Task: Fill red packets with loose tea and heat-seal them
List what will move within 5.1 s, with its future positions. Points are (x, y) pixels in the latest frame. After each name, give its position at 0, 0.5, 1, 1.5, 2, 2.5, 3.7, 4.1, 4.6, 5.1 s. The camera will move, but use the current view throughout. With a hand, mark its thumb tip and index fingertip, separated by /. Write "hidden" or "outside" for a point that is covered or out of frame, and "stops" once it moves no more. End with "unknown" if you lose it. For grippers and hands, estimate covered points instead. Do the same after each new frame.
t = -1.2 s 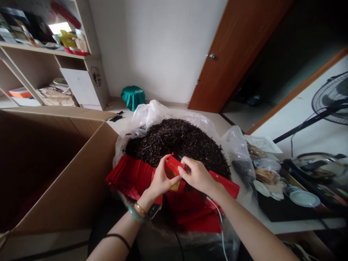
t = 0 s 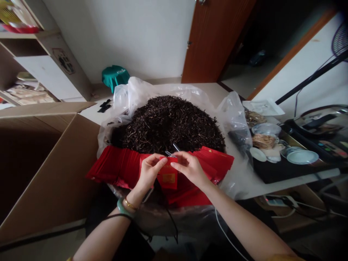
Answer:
red tea packet with gold label: (169, 174) (165, 167) (161, 167) (164, 168) (163, 167) (164, 166) (164, 167) (165, 167) (167, 167) (159, 162)
left hand: (166, 159)/(165, 160) (170, 167)/(169, 158) (166, 167)/(164, 167) (170, 167)/(168, 166) (168, 165)/(166, 166) (169, 167)/(170, 166) (169, 165)/(169, 166) (171, 165)/(172, 161) (175, 171)/(175, 165) (168, 162)/(167, 160)
right hand: (171, 163)/(171, 157) (173, 162)/(171, 161) (170, 166)/(168, 162) (173, 165)/(171, 165) (171, 164)/(169, 163) (171, 166)/(168, 165) (172, 163)/(172, 168) (172, 162)/(173, 167) (174, 162)/(173, 166) (183, 161)/(185, 151)

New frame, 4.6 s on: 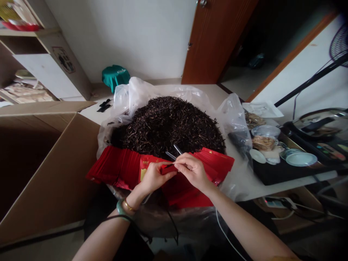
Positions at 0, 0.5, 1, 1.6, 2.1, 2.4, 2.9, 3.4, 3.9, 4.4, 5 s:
red tea packet with gold label: (169, 168) (160, 163) (161, 164) (160, 164) (165, 175) (166, 177) stops
black handheld heat sealer: (181, 159) (182, 158) (181, 158) (182, 148) (181, 163) (179, 166) stops
left hand: (177, 172)/(176, 166) (170, 163)/(168, 161) (171, 165)/(168, 163) (171, 166)/(169, 163) (176, 176)/(175, 172) (176, 179)/(178, 172) (175, 178)/(175, 172) (175, 177)/(175, 173) (175, 176)/(176, 171) (175, 177)/(175, 169) (174, 177)/(175, 168)
right hand: (176, 164)/(174, 168) (184, 162)/(185, 152) (183, 166)/(187, 159) (180, 153)/(181, 146) (183, 171)/(177, 158) (180, 174)/(175, 161) (181, 170)/(174, 162) (180, 170)/(174, 161) (181, 174)/(175, 158) (179, 171)/(174, 162) (179, 171)/(174, 162)

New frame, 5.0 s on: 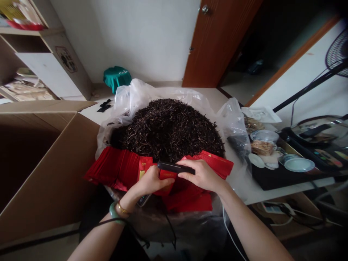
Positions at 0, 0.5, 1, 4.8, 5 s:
red tea packet with gold label: (166, 181) (166, 178) (165, 190) outside hidden
black handheld heat sealer: (177, 168) (187, 153) (184, 158) (197, 165) (191, 163)
red tea packet with gold label: hidden hidden hidden (167, 182) (166, 174)
left hand: (173, 179)/(174, 171) (176, 178)/(171, 173) (171, 167)/(167, 172) unknown
right hand: (178, 174)/(173, 165) (181, 163)/(181, 148) (174, 169)/(177, 163) (191, 175)/(192, 170) (189, 172)/(187, 164)

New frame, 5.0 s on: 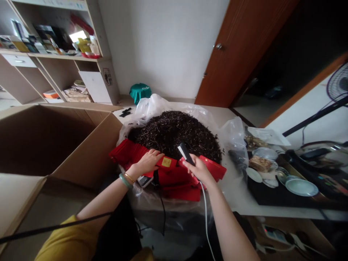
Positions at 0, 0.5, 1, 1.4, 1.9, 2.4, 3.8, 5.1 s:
black handheld heat sealer: (186, 156) (177, 161) stops
red tea packet with gold label: (166, 162) (158, 139) (170, 151) (169, 148) (168, 150) (169, 157) (174, 150) (173, 151)
left hand: (157, 167)/(163, 155) (156, 147)/(154, 137) (168, 158)/(169, 142) (163, 144)/(162, 140) (168, 150)/(167, 151) (169, 155)/(168, 154) (167, 151)/(171, 153) (167, 156)/(169, 144)
right hand: (183, 161)/(184, 158) (178, 167)/(179, 155) (175, 151)/(175, 141) (174, 147)/(174, 146) (174, 150)/(178, 137) (177, 149)/(173, 137) (176, 150)/(179, 156) unknown

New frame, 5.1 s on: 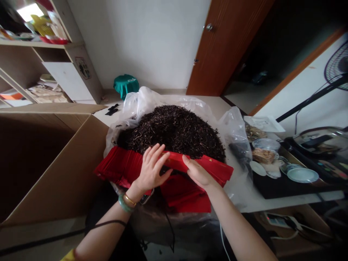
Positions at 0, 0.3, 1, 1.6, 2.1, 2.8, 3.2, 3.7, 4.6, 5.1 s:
red tea packet with gold label: (176, 162) (176, 166) (171, 164) (164, 163) (163, 161) (163, 158) (163, 156) (162, 157) (164, 155) (164, 157)
handful of dark tea leaves: hidden hidden hidden hidden hidden (191, 146) (187, 135) (168, 143) (169, 149) (174, 151)
left hand: (168, 166)/(169, 152) (168, 168)/(175, 157) (169, 167)/(174, 157) (169, 164)/(167, 152) (170, 164)/(168, 153) (169, 162)/(166, 148) stops

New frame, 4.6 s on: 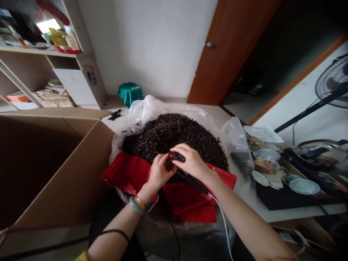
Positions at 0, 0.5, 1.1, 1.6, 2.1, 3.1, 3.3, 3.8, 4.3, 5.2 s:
right hand: (175, 159)/(168, 152) (178, 158)/(173, 156) (177, 159)/(172, 159) (174, 161)/(168, 159) (174, 159)/(170, 152) (170, 162)/(164, 154) (172, 155)/(168, 151) (186, 163)/(181, 154) (188, 162)/(183, 155) (179, 163)/(173, 159)

